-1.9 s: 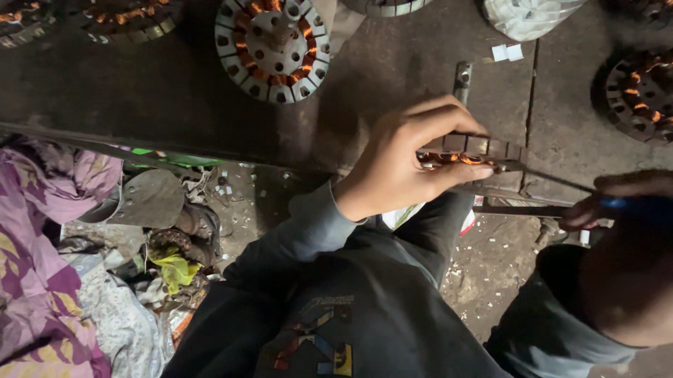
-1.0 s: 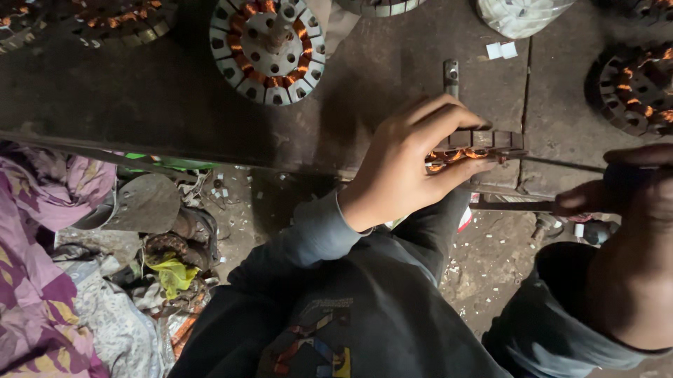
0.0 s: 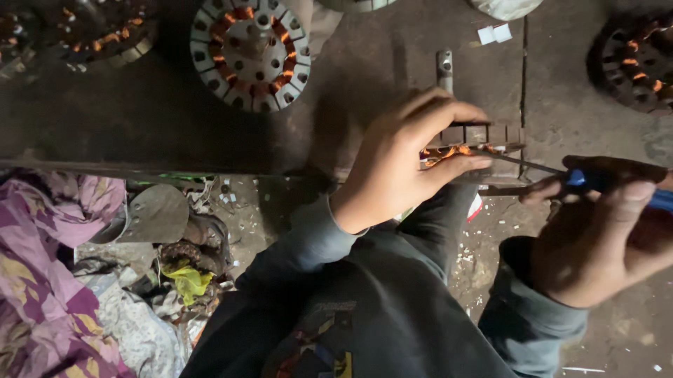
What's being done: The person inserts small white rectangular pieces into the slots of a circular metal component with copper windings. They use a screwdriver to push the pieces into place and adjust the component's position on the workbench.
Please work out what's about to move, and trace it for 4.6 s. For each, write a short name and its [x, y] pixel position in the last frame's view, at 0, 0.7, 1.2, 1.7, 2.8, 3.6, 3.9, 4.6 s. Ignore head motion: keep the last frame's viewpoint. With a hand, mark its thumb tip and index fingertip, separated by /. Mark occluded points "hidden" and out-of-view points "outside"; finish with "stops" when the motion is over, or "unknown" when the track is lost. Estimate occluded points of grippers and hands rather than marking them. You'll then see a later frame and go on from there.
copper-wound stator with shaft: [470, 143] [487, 144] [464, 147] [446, 149] [476, 139] [431, 149] [429, 142] [418, 141]
blue-handled screwdriver: [578, 178] [416, 182] [616, 160] [532, 196] [660, 142] [585, 58] [524, 66] [524, 66]
small white rectangular piece: [502, 33] [502, 33] [502, 33] [502, 33] [502, 33] [502, 33] [507, 33] [520, 36]
left hand: [487, 161]/[480, 121] [495, 164]/[495, 116] [478, 167]/[480, 124] [471, 165]/[468, 128] [489, 160]/[483, 117] [432, 167]/[418, 133] [428, 165]/[418, 127] [416, 165]/[405, 125]
right hand: [632, 197]/[652, 176] [385, 214]/[362, 186] [533, 139]/[590, 102] [485, 180]/[501, 167] [547, 139]/[568, 112] [577, 111]/[556, 77] [516, 58]/[483, 21] [531, 48]/[519, 13]

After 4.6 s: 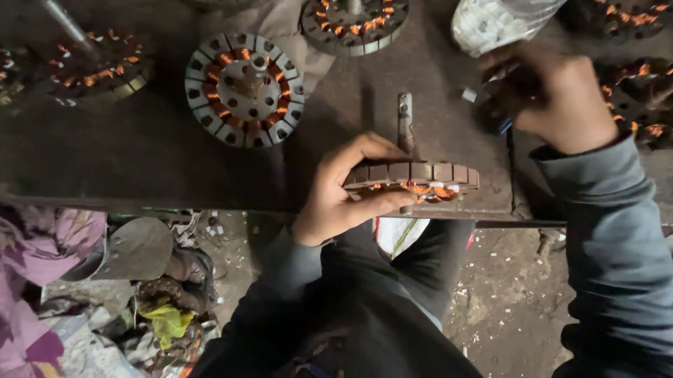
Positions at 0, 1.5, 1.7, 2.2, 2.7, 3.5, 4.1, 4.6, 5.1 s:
copper-wound stator with shaft: [411, 178] [425, 183] [428, 185] [428, 187] [433, 184] [439, 178] [442, 215] [455, 225] [445, 168]
small white rectangular piece: [497, 75] [448, 202] [450, 200] [454, 204] [453, 194] hidden hidden hidden hidden
left hand: [410, 201]/[398, 163] [427, 204]/[420, 173] [430, 206]/[424, 171] [428, 207]/[424, 178] [424, 207]/[428, 171] [436, 212]/[435, 170] [440, 238]/[436, 191] [437, 235]/[440, 186] [450, 188]/[433, 138]
right hand: [509, 90]/[498, 60] [468, 209]/[467, 203] [475, 210]/[473, 202] [471, 207]/[471, 212] [464, 208]/[458, 202] [469, 219]/[464, 196] [438, 239]/[477, 188] [443, 258]/[496, 207] [476, 190]/[501, 167]

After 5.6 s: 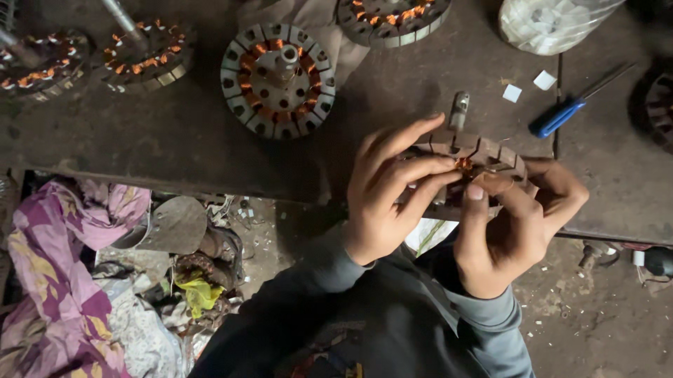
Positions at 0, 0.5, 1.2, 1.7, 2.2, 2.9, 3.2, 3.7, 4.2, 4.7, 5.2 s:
copper-wound stator with shaft: [463, 166] [457, 153] [452, 155] [462, 175] [464, 192] [470, 191] [475, 189] [479, 188] [471, 181] [466, 196] [468, 195]
small white rectangular piece: [512, 93] [512, 93] [512, 146] [511, 195] [490, 206] [495, 206] [501, 204] [530, 192] [541, 215] [501, 207] [497, 207]
left hand: [450, 175]/[442, 159] [445, 145]/[443, 129] [446, 146]/[441, 128] [434, 181]/[439, 173] [440, 207]/[457, 203] [451, 207]/[463, 207] [460, 210]/[469, 205] [462, 209]/[462, 206] [487, 211]/[484, 159] [480, 216]/[460, 183] [479, 217]/[463, 183]
right hand: [474, 188]/[485, 183] [536, 156]/[541, 136] [544, 98]/[554, 82] [520, 211]/[545, 211] [501, 215]/[503, 222] [501, 227]/[498, 226] [506, 231]/[501, 221] [531, 221]/[518, 203] [528, 217]/[552, 226] [519, 208]/[526, 219] [506, 213]/[508, 215]

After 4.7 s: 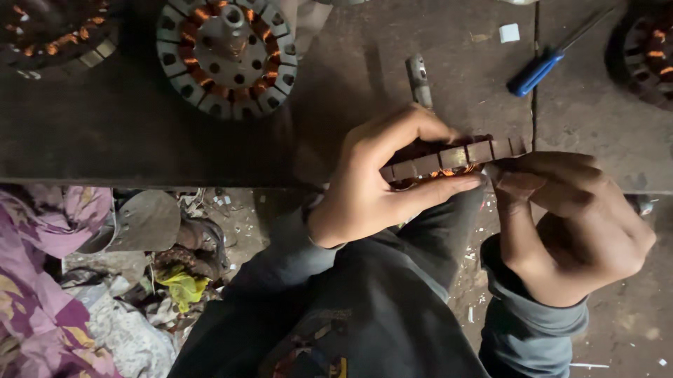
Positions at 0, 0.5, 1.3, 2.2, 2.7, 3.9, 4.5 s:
copper-wound stator with shaft: [453, 161] [455, 160] [462, 156] [434, 176] [443, 219] [416, 137] [420, 124]
small white rectangular piece: [489, 171] [484, 170] hidden [452, 184] hidden hidden hidden
left hand: [469, 182]/[447, 147] [468, 183]/[450, 146] [457, 181]/[461, 136] [448, 203]/[442, 148] [435, 232]/[444, 194] [420, 155]/[404, 114] [408, 125]/[401, 115]
right hand: [511, 170]/[518, 181] [497, 177]/[499, 179] [495, 184]/[486, 166] [480, 196]/[503, 169] [432, 237]/[473, 189] [443, 154]/[484, 147] [443, 150]/[453, 129]

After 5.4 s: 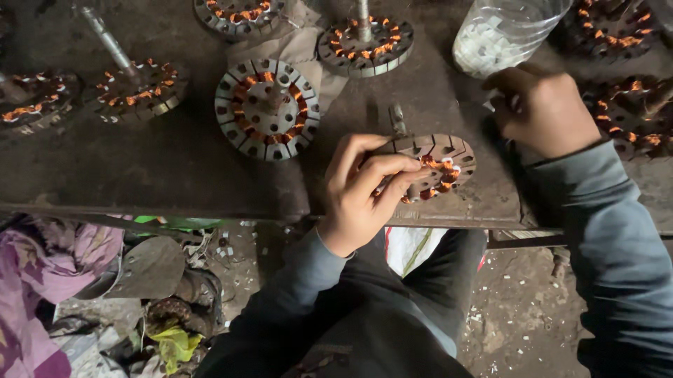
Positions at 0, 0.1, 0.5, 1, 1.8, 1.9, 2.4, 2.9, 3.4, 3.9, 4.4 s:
copper-wound stator with shaft: [421, 168] [420, 167] [422, 173] [419, 180] [431, 183] [432, 185] [430, 191] [433, 182] [434, 181] [430, 176] [425, 194]
small white rectangular piece: [489, 105] [486, 111] [474, 139] [453, 189] [445, 197] [444, 199] [441, 201] [441, 186] [442, 189] [443, 192] [443, 195]
left hand: [418, 170]/[409, 159] [418, 170]/[409, 159] [417, 188]/[411, 175] [419, 198]/[409, 182] [431, 211]/[424, 195] [432, 212]/[425, 197] [433, 220]/[424, 204] [430, 211]/[426, 198] [430, 207]/[416, 186] [443, 195]/[428, 150] [441, 213]/[421, 169]
right hand: [499, 110]/[491, 87] [497, 102]/[494, 88] [501, 157]/[508, 150] [465, 200]/[473, 198] [461, 201]/[467, 210] [463, 202]/[466, 212] [458, 207]/[463, 217] [460, 211]/[455, 195] [468, 204]/[454, 188] [477, 185]/[470, 178] [457, 197]/[494, 185]

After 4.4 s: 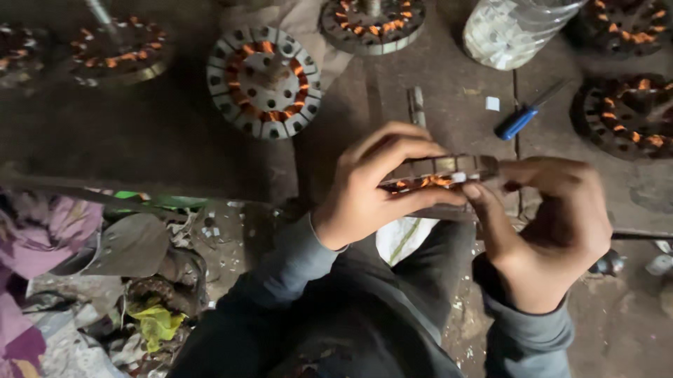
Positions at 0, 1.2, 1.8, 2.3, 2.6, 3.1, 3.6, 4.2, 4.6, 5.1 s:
copper-wound stator with shaft: [436, 174] [426, 221] [454, 164] [451, 154] [446, 154] [450, 166] [457, 164] stops
small white rectangular piece: [492, 103] [492, 103] [492, 103] [492, 103] [492, 103] [501, 95] [491, 131] [473, 188] [480, 177] [481, 177]
left hand: [451, 196]/[437, 146] [427, 235]/[420, 193] [434, 171]/[450, 147] [425, 164]/[446, 150] [417, 155]/[436, 142] [425, 168]/[442, 157] [429, 174]/[455, 166] [432, 182]/[456, 174] [433, 182]/[462, 173] [445, 185]/[465, 182]
right hand: [472, 181]/[514, 171] [432, 233]/[460, 194] [531, 165]/[547, 135] [467, 171]/[488, 169] [462, 173]/[484, 163] [514, 113]/[501, 84] [565, 165]/[581, 155] [493, 197]/[500, 195] [494, 194]/[494, 190] [501, 194]/[494, 189]

